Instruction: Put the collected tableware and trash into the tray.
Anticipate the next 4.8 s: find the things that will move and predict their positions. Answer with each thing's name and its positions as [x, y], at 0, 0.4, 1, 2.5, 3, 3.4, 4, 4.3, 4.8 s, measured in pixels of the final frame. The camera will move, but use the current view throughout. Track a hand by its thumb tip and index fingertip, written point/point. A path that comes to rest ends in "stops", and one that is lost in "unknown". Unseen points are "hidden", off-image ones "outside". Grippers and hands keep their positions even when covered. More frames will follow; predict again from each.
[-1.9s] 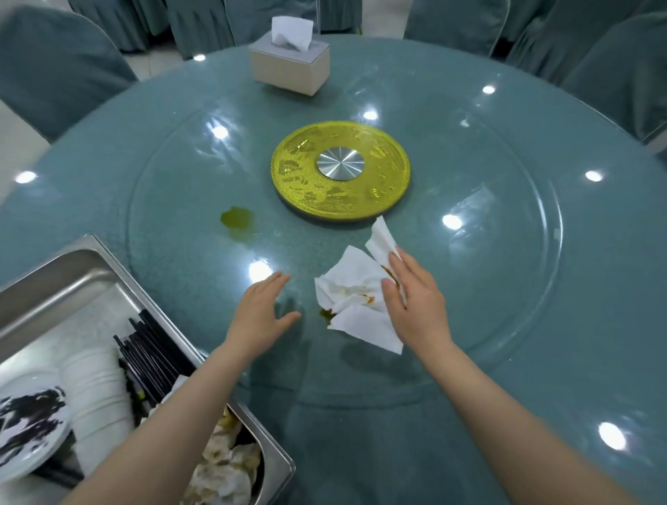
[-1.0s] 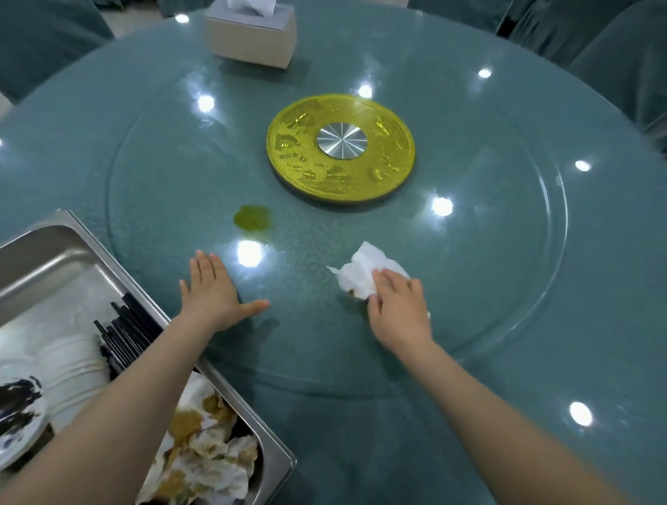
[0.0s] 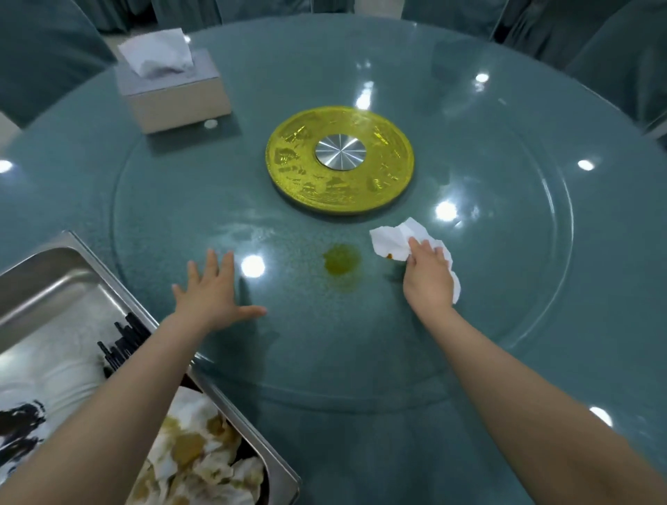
crumpled white tissue: [411, 246] [374, 249] [353, 325] [280, 193] [250, 225] [278, 289] [332, 237] [334, 243] [351, 312]
left hand: [266, 310]/[227, 250] [276, 326]/[239, 259] [270, 327]/[236, 259] [251, 318]/[223, 248] [251, 318]/[204, 246] [257, 322]/[212, 256] [254, 321]/[229, 256] [261, 312]/[234, 256] [288, 331]/[268, 288]
right hand: [418, 256]/[413, 240] [353, 257]/[349, 241] [367, 345]/[336, 334] [304, 212]/[286, 187] [254, 241]/[235, 224] [294, 305]/[260, 291] [357, 262]/[341, 233] [345, 269]/[329, 243] [373, 338]/[338, 312]

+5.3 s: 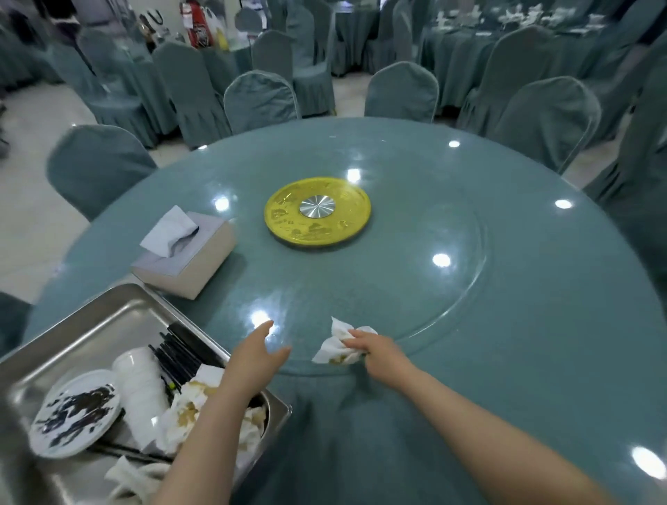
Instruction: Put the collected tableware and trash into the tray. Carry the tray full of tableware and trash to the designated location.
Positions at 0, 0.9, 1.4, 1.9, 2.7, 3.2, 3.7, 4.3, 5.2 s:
crumpled white tissue: [342, 345] [377, 300] [296, 353] [226, 434] [173, 412] [153, 391] [153, 391] hidden hidden
steel tray of dishes and trash: [130, 401] [130, 401] [130, 401] [130, 401] [130, 401] [130, 401] [161, 412] [103, 456] [432, 488]
left hand: [289, 345]/[270, 316] [284, 344]/[262, 319] [170, 447]/[147, 421] outside outside outside outside outside outside
right hand: [373, 354]/[344, 337] [396, 309]/[378, 289] [311, 359]/[302, 342] [251, 437]/[224, 417] [189, 416]/[198, 409] [187, 359]/[186, 358] [225, 360]/[226, 350] [184, 414]/[176, 380] outside

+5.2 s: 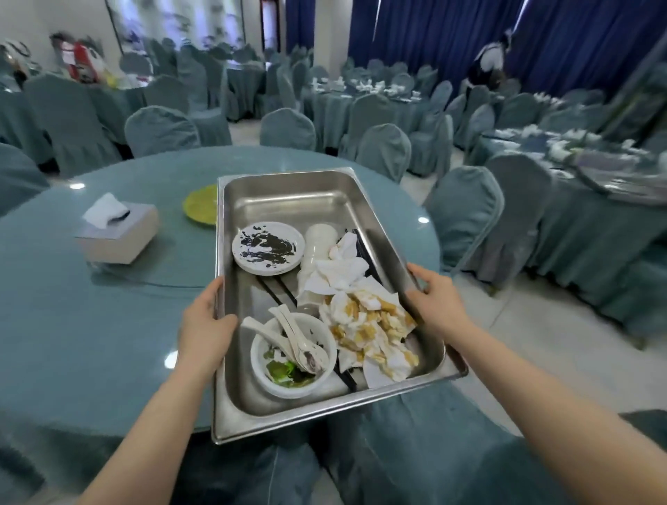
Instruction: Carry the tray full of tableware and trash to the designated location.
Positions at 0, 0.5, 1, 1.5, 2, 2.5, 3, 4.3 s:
steel tray of dishes and trash: [313, 286] [571, 271] outside outside outside outside outside outside
left hand: [231, 320]/[221, 276] [474, 268]/[472, 229] [643, 285]/[650, 244] outside outside outside outside outside
right hand: [407, 289]/[404, 263] outside outside outside outside outside outside outside

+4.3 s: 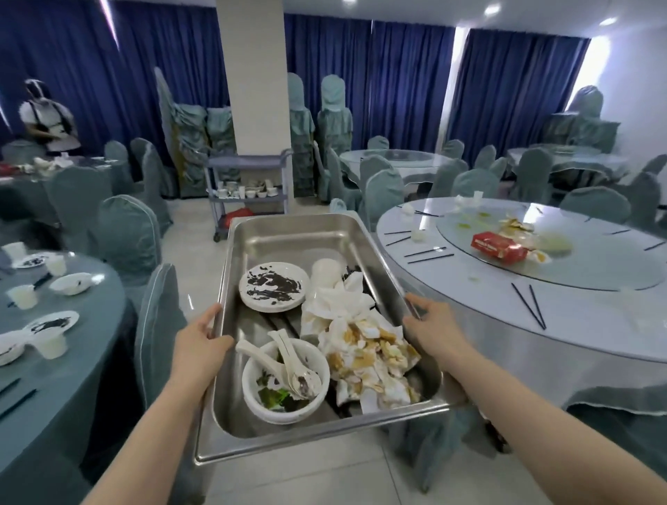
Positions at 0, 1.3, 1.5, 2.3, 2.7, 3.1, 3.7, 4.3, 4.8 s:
steel tray of dishes and trash: [315, 321] [263, 186] [267, 175] [259, 155] [257, 151] [248, 150] [241, 155] [244, 156] [251, 152]
left hand: [230, 341]/[220, 300] [236, 188]/[232, 180] [242, 178]/[239, 170] [241, 156]/[238, 150] [242, 151]/[239, 148] [235, 151]/[231, 148] [231, 157]/[226, 155] [237, 156]/[233, 155] [252, 157]/[250, 158]
right hand: [403, 317]/[402, 294] [293, 188]/[294, 183] [293, 177]/[295, 173] [279, 154]/[279, 151] [274, 152]/[274, 149] [264, 151]/[264, 149] [255, 154]/[253, 154] stops

